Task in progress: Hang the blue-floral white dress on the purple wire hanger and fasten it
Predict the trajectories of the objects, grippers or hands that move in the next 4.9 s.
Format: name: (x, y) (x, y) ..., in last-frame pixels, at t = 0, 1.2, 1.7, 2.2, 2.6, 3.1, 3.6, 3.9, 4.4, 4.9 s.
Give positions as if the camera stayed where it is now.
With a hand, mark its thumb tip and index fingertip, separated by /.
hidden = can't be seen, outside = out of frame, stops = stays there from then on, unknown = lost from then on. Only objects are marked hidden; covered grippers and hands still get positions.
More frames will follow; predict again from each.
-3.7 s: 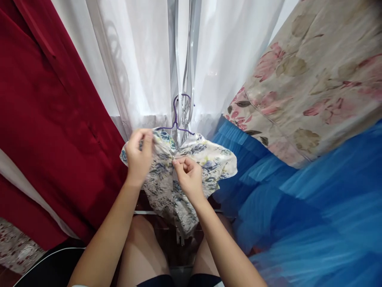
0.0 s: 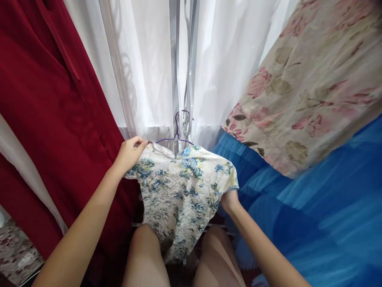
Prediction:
blue-floral white dress: (179, 191) (168, 223) (129, 233) (178, 190) (183, 195) (179, 189) (181, 183) (187, 181) (174, 189) (187, 190)
purple wire hanger: (177, 141) (147, 167) (168, 188) (195, 135) (190, 146) stops
left hand: (148, 141)/(144, 148) (148, 157)/(148, 163) (200, 175)/(196, 173) unknown
right hand: (232, 171)/(219, 167) (186, 249)/(174, 224) (192, 216)/(200, 177) (219, 167)/(221, 147) (215, 185)/(215, 163) (188, 223)/(189, 229) (194, 224)/(197, 232) (192, 227)/(195, 238) (198, 159)/(198, 163) (194, 162)/(198, 169)

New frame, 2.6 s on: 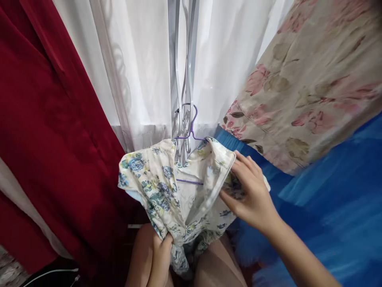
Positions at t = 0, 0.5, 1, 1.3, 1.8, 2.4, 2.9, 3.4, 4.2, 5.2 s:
blue-floral white dress: (185, 199) (180, 192) (182, 187) (188, 184) (176, 194) (192, 196) (197, 182) (206, 190) (217, 198) (183, 215)
left hand: (174, 230)/(170, 217) (185, 238)/(179, 224) (187, 237)/(183, 228) (194, 235)/(196, 241) (189, 245)/(189, 256) (192, 165)/(198, 160) (135, 147)/(138, 148) (156, 175)/(155, 178) (211, 211)/(217, 218) (136, 201)/(141, 205)
right hand: (221, 188)/(220, 165) (192, 229)/(193, 235) (199, 230)/(202, 239) (197, 234)/(201, 245) (202, 161)/(201, 166) (199, 165)/(203, 172) (197, 179)/(201, 185) (213, 196)/(216, 206) unknown

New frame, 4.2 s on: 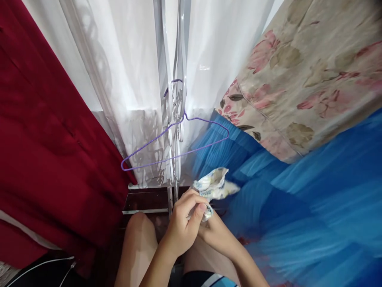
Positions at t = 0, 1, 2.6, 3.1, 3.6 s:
blue-floral white dress: (210, 191) (172, 209) (187, 205) (194, 196) (179, 190)
purple wire hanger: (180, 136) (180, 136) (180, 136) (174, 135) (169, 135)
left hand: (203, 205)/(208, 212) (120, 195)/(127, 199) (132, 144)/(132, 145) (131, 144)/(135, 148) (116, 148)/(119, 145)

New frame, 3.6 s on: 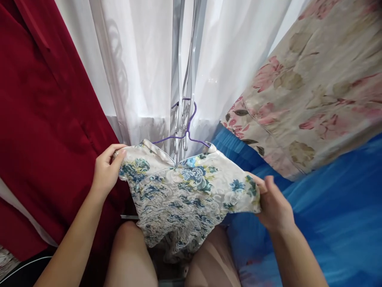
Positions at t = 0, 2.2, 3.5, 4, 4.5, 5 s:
blue-floral white dress: (182, 195) (161, 193) (171, 185) (171, 181) (168, 182) (171, 186)
left hand: (127, 152)/(130, 149) (142, 239)/(150, 217) (162, 222)/(163, 219) (163, 226)/(165, 227) (164, 227)/(162, 217) (173, 224)/(177, 224)
right hand: (240, 179)/(226, 176) (176, 214)/(176, 223) (167, 196)/(171, 195) (171, 190)/(168, 190) (170, 216)/(170, 222) (176, 229)/(175, 238)

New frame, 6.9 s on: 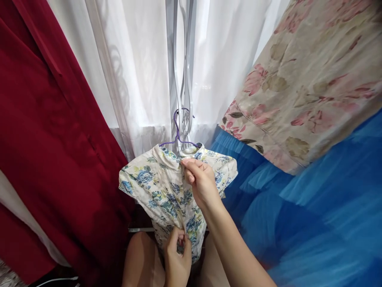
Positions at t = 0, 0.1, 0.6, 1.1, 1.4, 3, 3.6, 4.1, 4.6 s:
blue-floral white dress: (176, 191) (177, 193) (183, 195) (183, 184) (193, 200) (210, 200) (189, 204) (187, 186) (185, 194)
left hand: (187, 236)/(188, 242) (186, 234)/(188, 240) (182, 167)/(183, 169) (112, 158)/(114, 165) (135, 199)/(136, 197) (192, 227)/(187, 213) (135, 184)/(138, 180) (132, 151)/(136, 146) (137, 147)/(138, 144)
right hand: (184, 160)/(182, 166) (184, 163)/(183, 170) (187, 164)/(188, 174) (185, 194)/(191, 202) (197, 204)/(200, 215) (223, 145)/(227, 150) (209, 156)/(196, 148) (205, 156)/(197, 153) (211, 165)/(202, 163)

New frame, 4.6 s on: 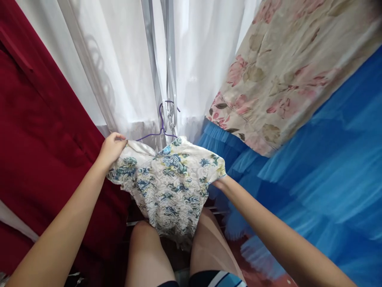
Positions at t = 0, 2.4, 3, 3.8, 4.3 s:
blue-floral white dress: (173, 183) (164, 182) (161, 184) (171, 191) (172, 181)
purple wire hanger: (162, 136) (209, 129) (177, 135) (176, 144) (176, 133)
right hand: (195, 155)/(188, 154) (210, 168)/(216, 130) (197, 166)/(193, 127) (212, 164)/(220, 147) (181, 168)/(175, 157)

